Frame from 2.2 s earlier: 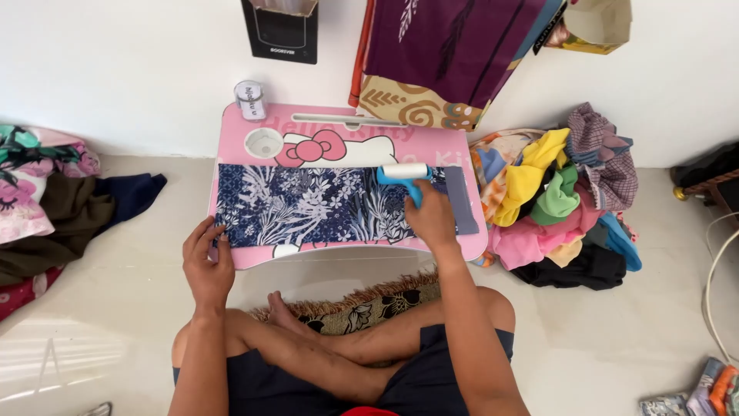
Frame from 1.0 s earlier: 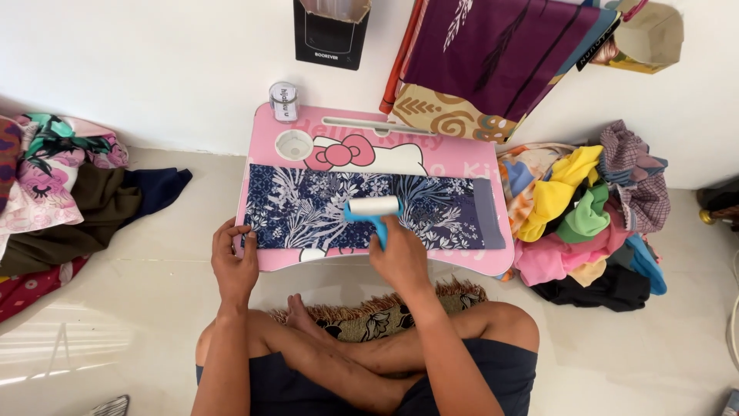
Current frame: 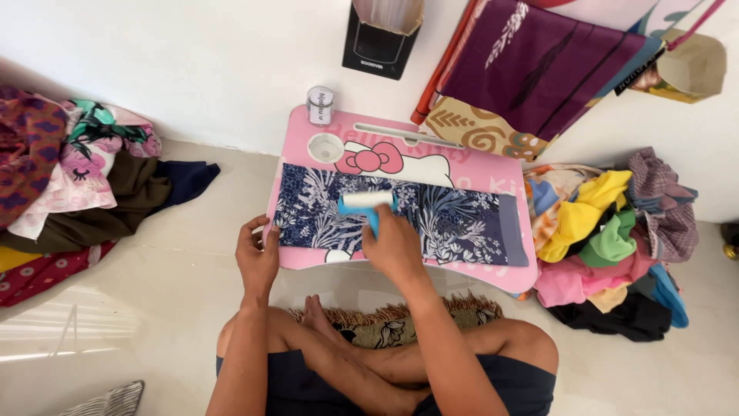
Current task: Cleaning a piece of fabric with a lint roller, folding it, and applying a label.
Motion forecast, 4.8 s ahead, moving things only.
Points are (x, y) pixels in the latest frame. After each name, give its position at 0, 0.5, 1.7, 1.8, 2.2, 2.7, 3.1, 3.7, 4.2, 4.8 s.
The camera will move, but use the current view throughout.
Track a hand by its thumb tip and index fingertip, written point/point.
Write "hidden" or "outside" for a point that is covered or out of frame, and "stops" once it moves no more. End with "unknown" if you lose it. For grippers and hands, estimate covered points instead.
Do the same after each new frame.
blue lint roller: (368, 208) (336, 189) (286, 188) (285, 179) (447, 213) (447, 211) (324, 195) (518, 241) (369, 217) (342, 204)
left hand: (275, 231)/(268, 224) (274, 228)/(268, 221) (258, 227)/(249, 211) (269, 229)/(254, 213) (271, 234)/(263, 218) (287, 216)/(281, 196) (272, 221)/(273, 195) (268, 222)/(269, 197) (238, 213)/(254, 199) (276, 231)/(261, 205)
right hand: (367, 229)/(376, 213) (338, 212)/(345, 198) (294, 213)/(299, 197) (297, 201)/(300, 184) (474, 228)/(470, 211) (471, 222)/(467, 205) (351, 204)/(343, 190) (550, 254)/(546, 237) (394, 231)/(388, 213) (369, 206)/(361, 193)

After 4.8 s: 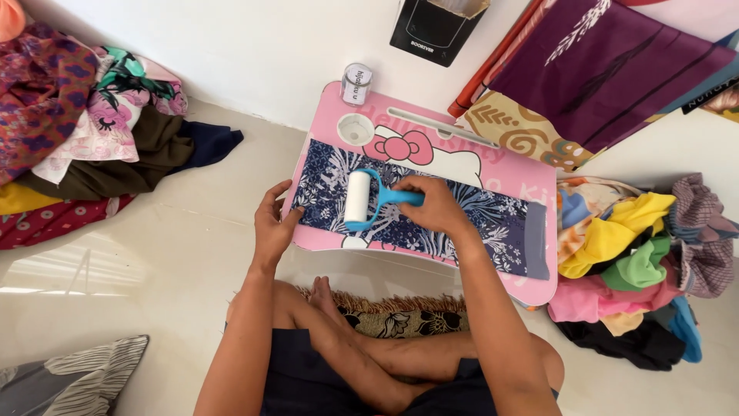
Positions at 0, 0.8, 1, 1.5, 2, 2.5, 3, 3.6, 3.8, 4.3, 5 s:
blue lint roller: (374, 198) (516, 226) (556, 252) (393, 219) (406, 233) (548, 271) (387, 196) (509, 226) (558, 249) (432, 208) (428, 221)
left hand: (302, 214)/(291, 186) (301, 218)/(308, 194) (301, 217)/(308, 195) (303, 212)/(309, 196) (301, 214)/(306, 198) (302, 213)/(307, 197) (297, 217)/(303, 203) (298, 217)/(304, 203) (298, 215)/(303, 201) stops
right hand: (402, 204)/(396, 189) (543, 244)/(540, 225) (582, 274)/(581, 258) (416, 234)/(410, 216) (432, 247)/(426, 230) (572, 290)/(574, 275) (413, 205)/(403, 188) (531, 239)/(528, 224) (582, 267)/(581, 251) (455, 221)/(449, 203) (451, 234)/(444, 218)

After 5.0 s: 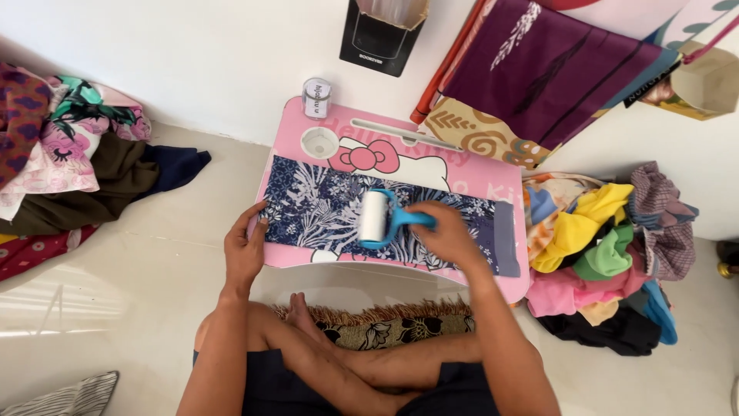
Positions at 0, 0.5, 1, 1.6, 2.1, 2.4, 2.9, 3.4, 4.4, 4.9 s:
blue lint roller: (390, 217) (502, 253) (295, 229) (505, 259) (514, 245) (511, 220) (530, 287) outside (729, 122) (729, 122)
left hand: (264, 222)/(265, 204) (261, 221)/(263, 206) (234, 217)/(247, 202) (265, 231)/(252, 206) (255, 225)/(251, 204) (255, 226)/(251, 206) (258, 229)/(255, 208) (251, 227)/(250, 207) (266, 227)/(250, 226) (294, 218)/(282, 219)
right hand: (414, 227)/(405, 213) (522, 271)/(520, 256) (324, 233)/(311, 218) (521, 274)/(521, 259) (505, 266)/(514, 250) (499, 242)/(511, 226) (528, 311)/(532, 290) (729, 153)/outside (466, 245)/(480, 228) (295, 259)/(322, 205)

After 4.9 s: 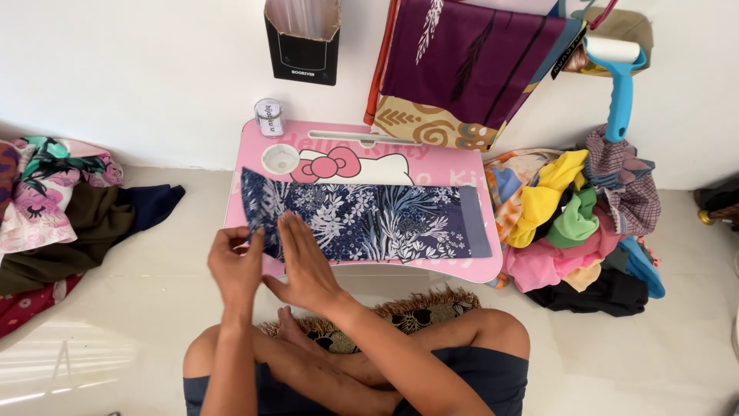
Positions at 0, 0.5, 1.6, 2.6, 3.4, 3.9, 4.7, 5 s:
navy floral fabric: (364, 221) (385, 223) (418, 220) (424, 224) (426, 222) (427, 221) (425, 220) (422, 219)
left hand: (261, 235)/(249, 238) (338, 275)/(343, 271) (395, 290)/(398, 256) (392, 294)/(404, 259) (388, 297)/(405, 259) (389, 297)/(406, 259) (388, 297)/(405, 260) (394, 297)/(402, 272)
right hand: (265, 273)/(281, 218) (329, 210)/(321, 211) (474, 232)/(481, 223) (482, 217)/(492, 204) (481, 216)/(490, 200) (473, 208)/(483, 189) (476, 209)/(482, 195) (458, 207)/(464, 193)

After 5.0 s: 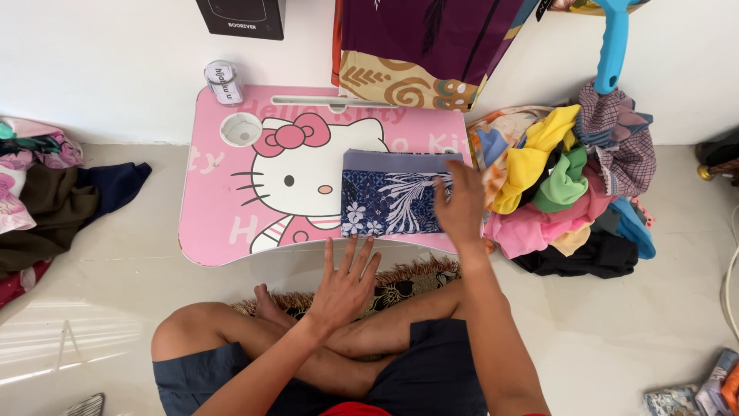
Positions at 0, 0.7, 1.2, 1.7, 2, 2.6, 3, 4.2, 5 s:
blue lint roller: (615, 20) (615, 20) (615, 20) (615, 20) (615, 20) (615, 20) (615, 20) (615, 20) outside
navy floral fabric: (398, 192) (366, 192) (357, 182) (358, 177) (353, 180) stops
left hand: (371, 277)/(378, 251) (335, 260)/(331, 239) (317, 222)/(293, 190) (316, 228)/(304, 207) (317, 229)/(306, 210) (364, 230)/(343, 199) (363, 229)/(342, 199) (371, 234)/(333, 202) (351, 264)/(332, 226)
right hand: (437, 177)/(443, 161) (341, 219)/(330, 177) (341, 199)/(336, 172) (341, 200)/(332, 166) (342, 204)/(340, 163) (338, 173)/(337, 142) (320, 164)/(323, 126) (419, 249)/(427, 231) (609, 35)/outside

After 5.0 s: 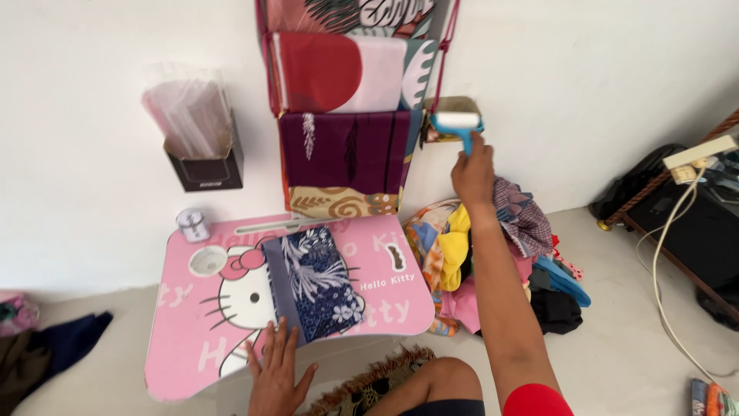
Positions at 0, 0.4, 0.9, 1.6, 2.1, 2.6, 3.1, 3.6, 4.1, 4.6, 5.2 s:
blue lint roller: (460, 129) (404, 243) (329, 306) (306, 235) (287, 312) (264, 247) (316, 313) (303, 241) (325, 308) (316, 248) (309, 303)
left hand: (316, 367)/(293, 332) (346, 367)/(340, 327) (353, 375)/(345, 329) (356, 374)/(345, 325) (317, 375)/(300, 339) (317, 376)/(301, 338) (312, 368)/(305, 327) (321, 370)/(313, 327) (319, 371)/(312, 328) (317, 373)/(310, 327) (283, 349)/(272, 327)
right hand: (463, 155)/(472, 133) (417, 283)/(424, 258) (346, 328)/(344, 308) (317, 252)/(317, 235) (305, 341)/(300, 315) (278, 267)/(275, 248) (335, 342)/(334, 315) (313, 260)/(313, 243) (344, 329)/(346, 306) (325, 270)/(327, 254) (326, 322)/(328, 302)

